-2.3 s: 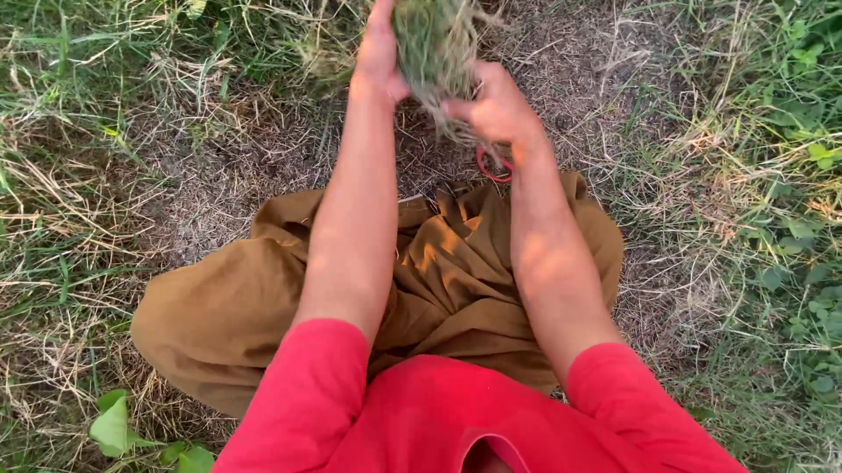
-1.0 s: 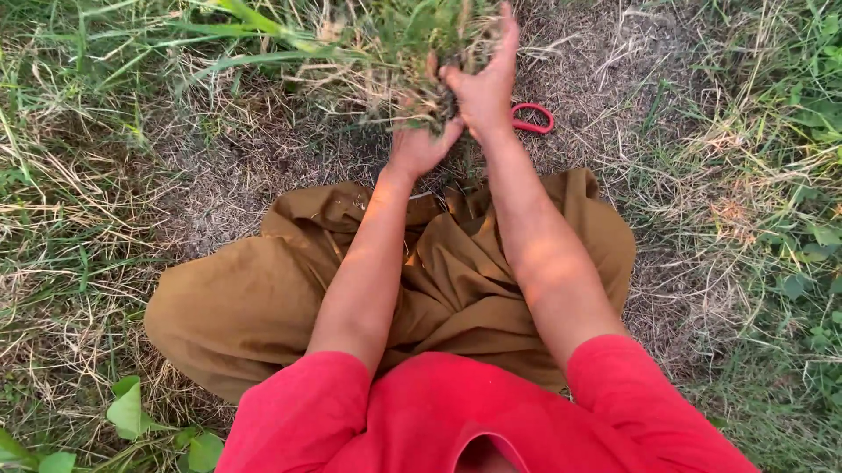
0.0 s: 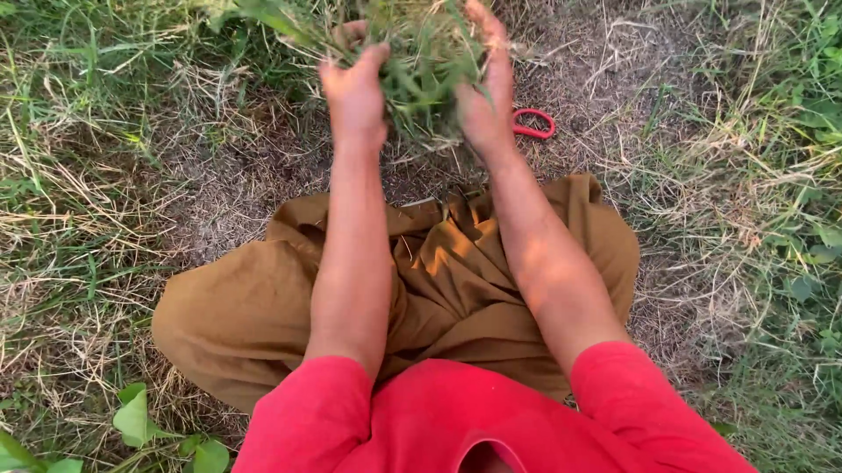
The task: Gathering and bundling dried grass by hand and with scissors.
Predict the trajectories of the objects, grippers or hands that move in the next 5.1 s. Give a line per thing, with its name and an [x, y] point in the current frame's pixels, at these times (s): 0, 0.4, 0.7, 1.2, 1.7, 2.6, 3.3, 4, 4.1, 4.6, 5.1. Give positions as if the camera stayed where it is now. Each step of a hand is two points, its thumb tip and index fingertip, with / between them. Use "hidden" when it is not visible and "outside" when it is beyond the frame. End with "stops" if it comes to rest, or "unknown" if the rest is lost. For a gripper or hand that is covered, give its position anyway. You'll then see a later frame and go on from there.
large bundle of green and dry grass: [418, 66] [445, 51] [438, 58] [452, 68] [655, 32] outside hidden hidden hidden hidden hidden
left hand: [384, 49]/[372, 35] outside [338, 38]/[288, 29] [367, 56]/[408, 45] unknown
right hand: [459, 79]/[470, 11] [457, 69]/[499, 1] [486, 83]/[489, 27] [491, 85]/[517, 15] [654, 37]/[717, 10] outside [761, 180]/[838, 155] [740, 175]/[816, 157] [739, 183]/[807, 163] [707, 207]/[793, 188] [679, 160]/[747, 124]

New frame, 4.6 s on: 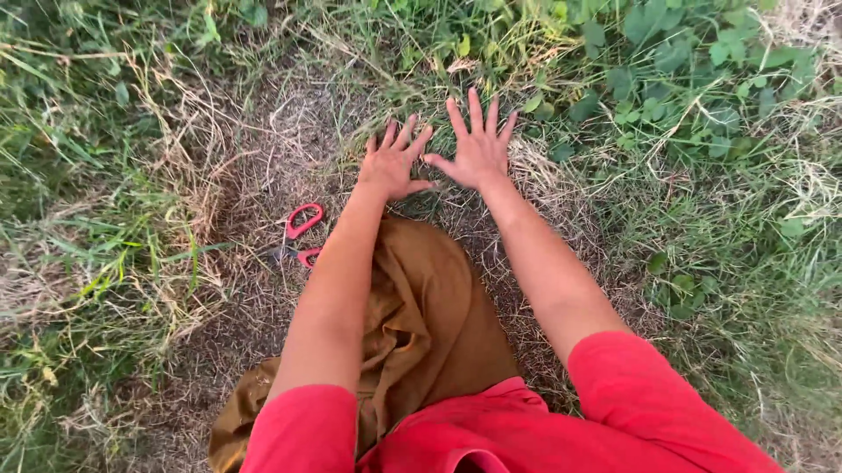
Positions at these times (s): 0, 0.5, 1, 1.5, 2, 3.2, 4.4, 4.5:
left hand: [430, 189]/[427, 129] [352, 177]/[318, 159] [369, 192]/[342, 165] [394, 187]/[389, 163] [404, 197]/[404, 179] [310, 224]/[280, 201] [167, 324]/[158, 323] [164, 319]/[163, 315]
right hand: [427, 161]/[450, 97] [359, 172]/[349, 126] [331, 191]/[304, 171] [405, 142]/[410, 102] [340, 188]/[335, 179] [396, 202]/[365, 163] [162, 276]/[97, 241] [172, 278]/[120, 255]

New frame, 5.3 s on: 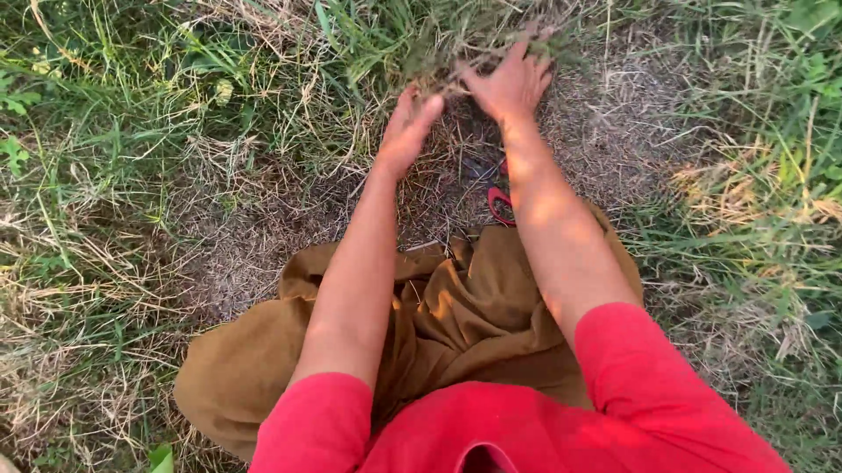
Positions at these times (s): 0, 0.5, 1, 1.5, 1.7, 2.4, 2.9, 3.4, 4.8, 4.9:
small bunch of dry grass: [454, 55] [430, 61] [431, 87] [356, 111] [348, 120] [358, 108] [358, 122] [386, 113] [406, 108] [410, 101]
left hand: [441, 109]/[413, 81] [401, 89]/[407, 87] [412, 98]/[412, 93] [351, 138]/[356, 129] [348, 153]/[334, 140] [353, 142]/[352, 127] [362, 156]/[356, 149] [383, 129]/[389, 132] [409, 127]/[397, 138] [411, 125]/[413, 128]
right hand: [458, 69]/[538, 24] [446, 87]/[457, 38] [428, 129]/[431, 109] [398, 159]/[391, 132] [435, 65]/[475, 46] [364, 181]/[362, 162] [405, 139]/[446, 91] [374, 158]/[393, 121] [420, 151]/[426, 136] [427, 133]/[434, 131]

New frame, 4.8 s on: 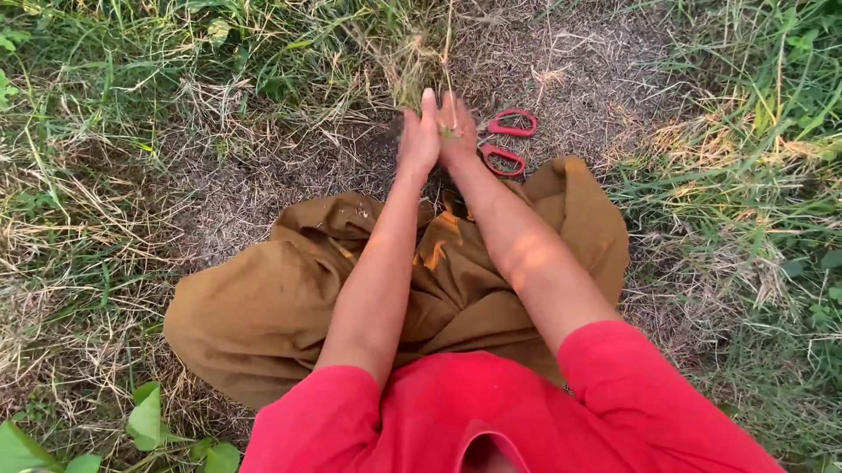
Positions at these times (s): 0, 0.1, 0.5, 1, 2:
small bunch of dry grass: [421, 72] [426, 65] [496, 66] [520, 67] [422, 38]
left hand: [426, 93]/[407, 104] [429, 90]/[427, 95] [483, 88]/[469, 53] [520, 98]/[496, 57] [397, 28]/[356, 39]
right hand: [431, 121]/[438, 105] [440, 102]/[447, 100] [501, 95]/[502, 75] [536, 78]/[541, 57] [509, 96]/[506, 72]

